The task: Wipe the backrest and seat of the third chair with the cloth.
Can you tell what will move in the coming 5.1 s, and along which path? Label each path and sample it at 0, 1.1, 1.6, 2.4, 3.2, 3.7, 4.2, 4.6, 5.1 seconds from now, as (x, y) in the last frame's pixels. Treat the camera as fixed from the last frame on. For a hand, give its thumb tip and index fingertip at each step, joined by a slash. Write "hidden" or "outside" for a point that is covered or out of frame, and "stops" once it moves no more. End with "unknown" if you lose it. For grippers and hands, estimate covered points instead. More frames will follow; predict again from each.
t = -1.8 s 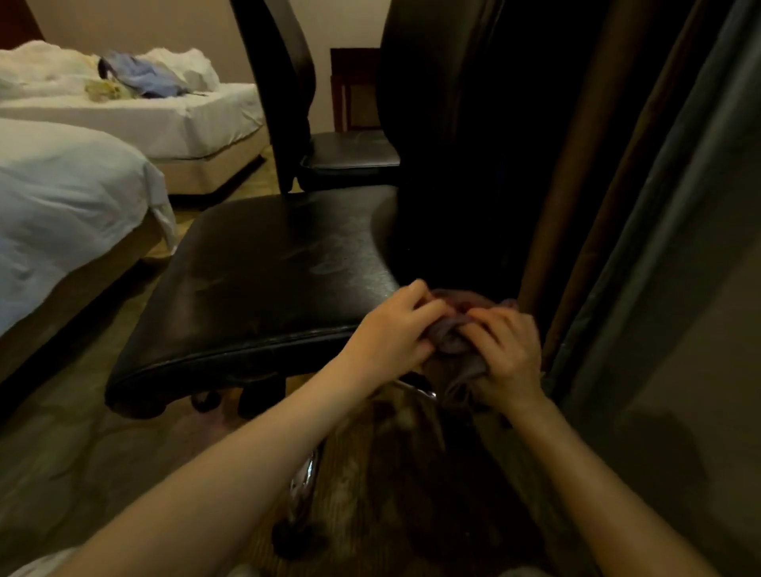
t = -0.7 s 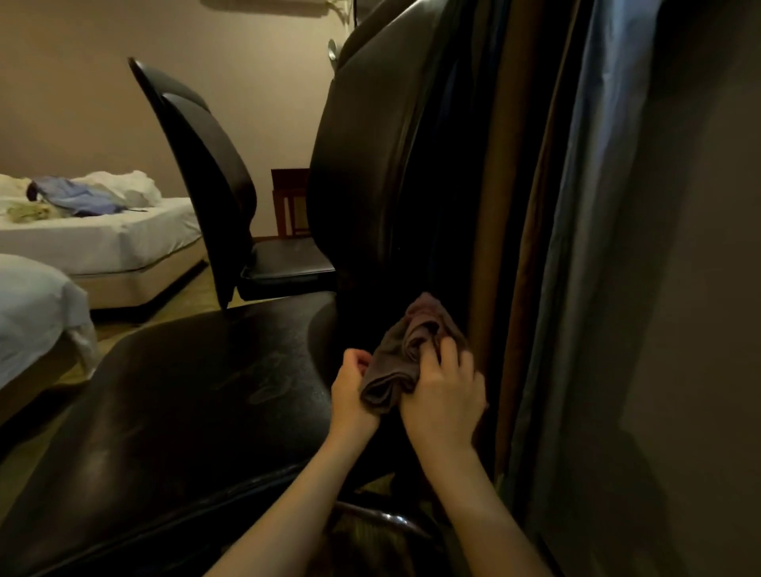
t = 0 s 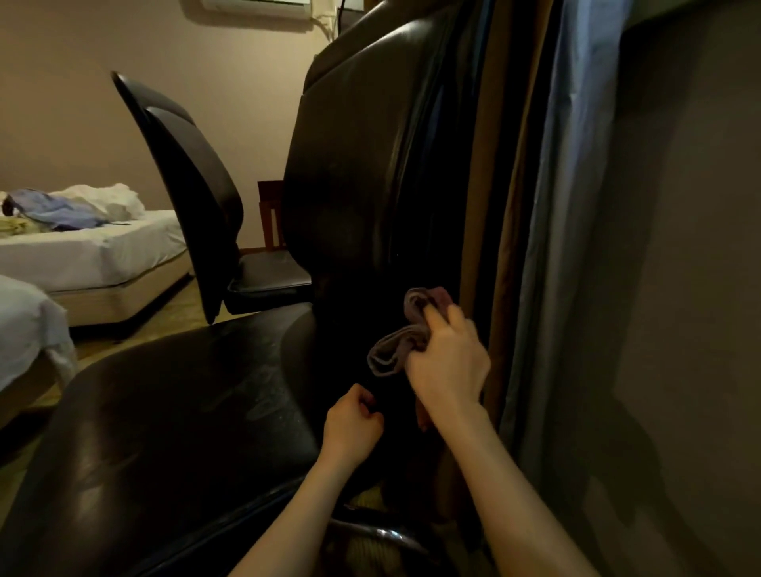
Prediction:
gray and mauve cloth: (416, 333) (408, 356) (427, 400) (343, 344) (470, 507) (436, 371) (413, 364) (477, 459) (468, 361)
black leather swivel chair: (309, 351) (309, 351) (309, 351) (290, 355) (315, 350) stops
left hand: (373, 411)/(375, 403) (365, 405)/(375, 403) (369, 406)/(376, 408) (329, 390)/(321, 386) (329, 403)/(321, 399) (374, 426)/(374, 423) (374, 422)/(370, 417) (379, 405)/(381, 405) (442, 323)/(425, 365)
right hand: (414, 333)/(427, 287) (406, 368)/(414, 343) (429, 425)/(431, 394) (350, 341)/(347, 334) (477, 501)/(470, 506) (430, 380)/(436, 366) (421, 399)/(422, 375) (480, 433)/(485, 433) (478, 367)/(474, 358)

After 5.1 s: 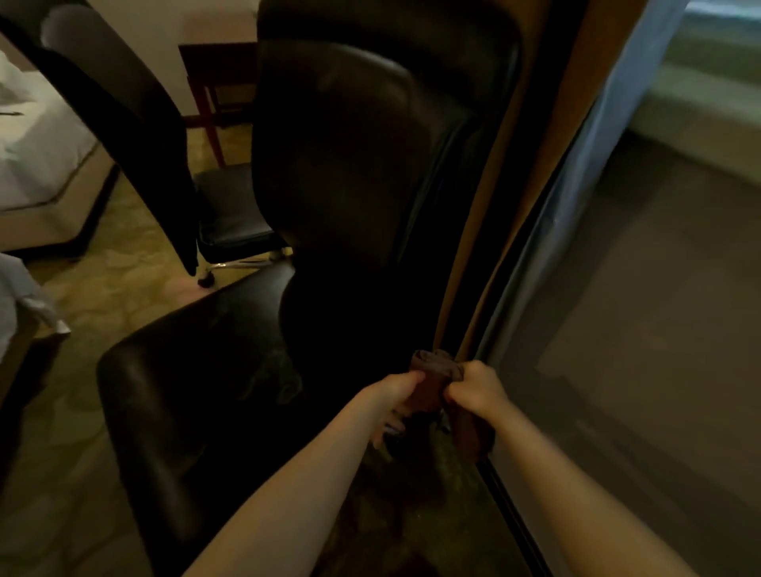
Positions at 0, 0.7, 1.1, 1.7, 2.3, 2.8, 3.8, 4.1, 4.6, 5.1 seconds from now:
gray and mauve cloth: (446, 395) (495, 478) (466, 445) (522, 259) (577, 416) hidden hidden hidden hidden outside
black leather swivel chair: (315, 321) (315, 321) (316, 315) (325, 286) (337, 305) (354, 340) (324, 379) (293, 388) (191, 427) (77, 410)
left hand: (430, 374)/(415, 387) (478, 425)/(475, 427) (469, 382)/(450, 362) (527, 182)/(447, 141) (584, 296)/(472, 136) unknown
right hand: (451, 394)/(450, 394) (544, 192)/(503, 201) (528, 8)/outside (544, 34)/outside (594, 65)/(514, 32) unknown

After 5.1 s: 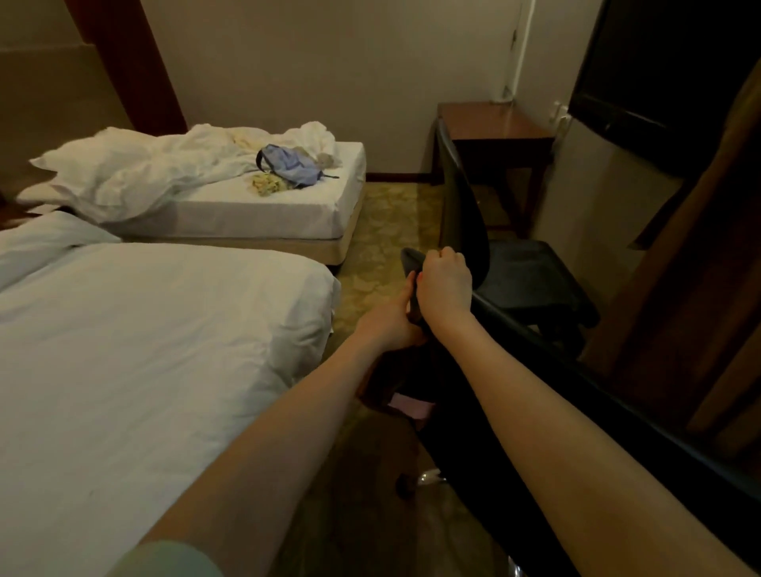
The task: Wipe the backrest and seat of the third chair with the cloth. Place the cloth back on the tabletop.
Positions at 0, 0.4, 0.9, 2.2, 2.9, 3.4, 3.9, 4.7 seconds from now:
gray and mauve cloth: (398, 378) (396, 324) (389, 295) (353, 227) (360, 205) (364, 161) (381, 142) (395, 112)
black leather swivel chair: (529, 446) (499, 405) (470, 387) (432, 292) hidden hidden hidden hidden
left hand: (425, 331)/(412, 268) (417, 282)/(413, 245) (410, 260)/(426, 218) (363, 206)/(369, 174) (362, 185)/(353, 165) (365, 140)/(358, 125) (383, 125)/(378, 118) (391, 94)/(396, 94)
right hand: (422, 261)/(429, 254) (415, 230)/(422, 225) (423, 207)/(429, 211) (403, 203)/(403, 208) (385, 198)/(378, 188) (376, 158)/(382, 147) (384, 128)/(391, 128) (400, 103)/(405, 107)

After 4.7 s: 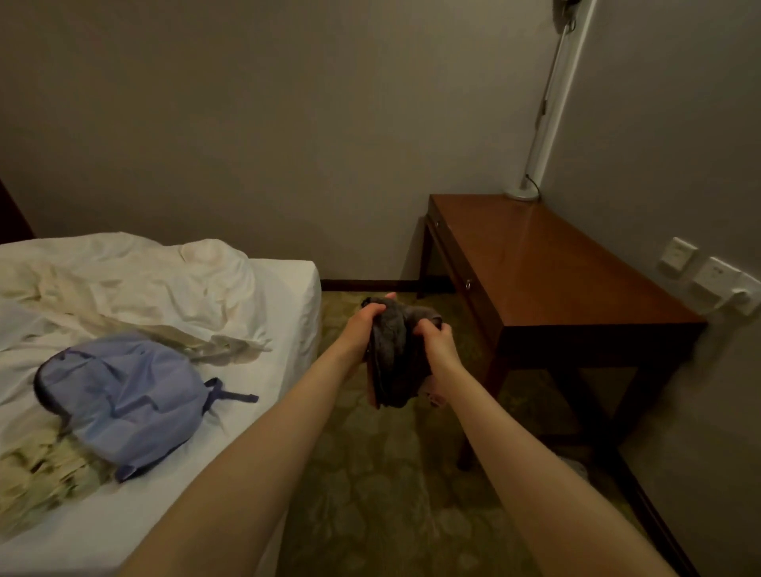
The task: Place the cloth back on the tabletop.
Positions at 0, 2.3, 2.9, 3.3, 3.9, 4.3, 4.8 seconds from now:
gray and mauve cloth: (398, 351) (401, 156) (442, 150) (448, 156) (464, 155) (489, 159) (514, 178)
left hand: (384, 306)/(398, 296) (401, 139)/(404, 140) (437, 139)/(437, 142) (437, 149)/(443, 148) (455, 146)/(459, 147) (490, 141)/(487, 143) (514, 170)/(516, 172)
right hand: (412, 325)/(423, 322) (401, 133)/(404, 125) (447, 138)/(445, 137) (454, 141)/(452, 145) (476, 144)/(475, 145) (509, 152)/(507, 156) (529, 174)/(526, 173)

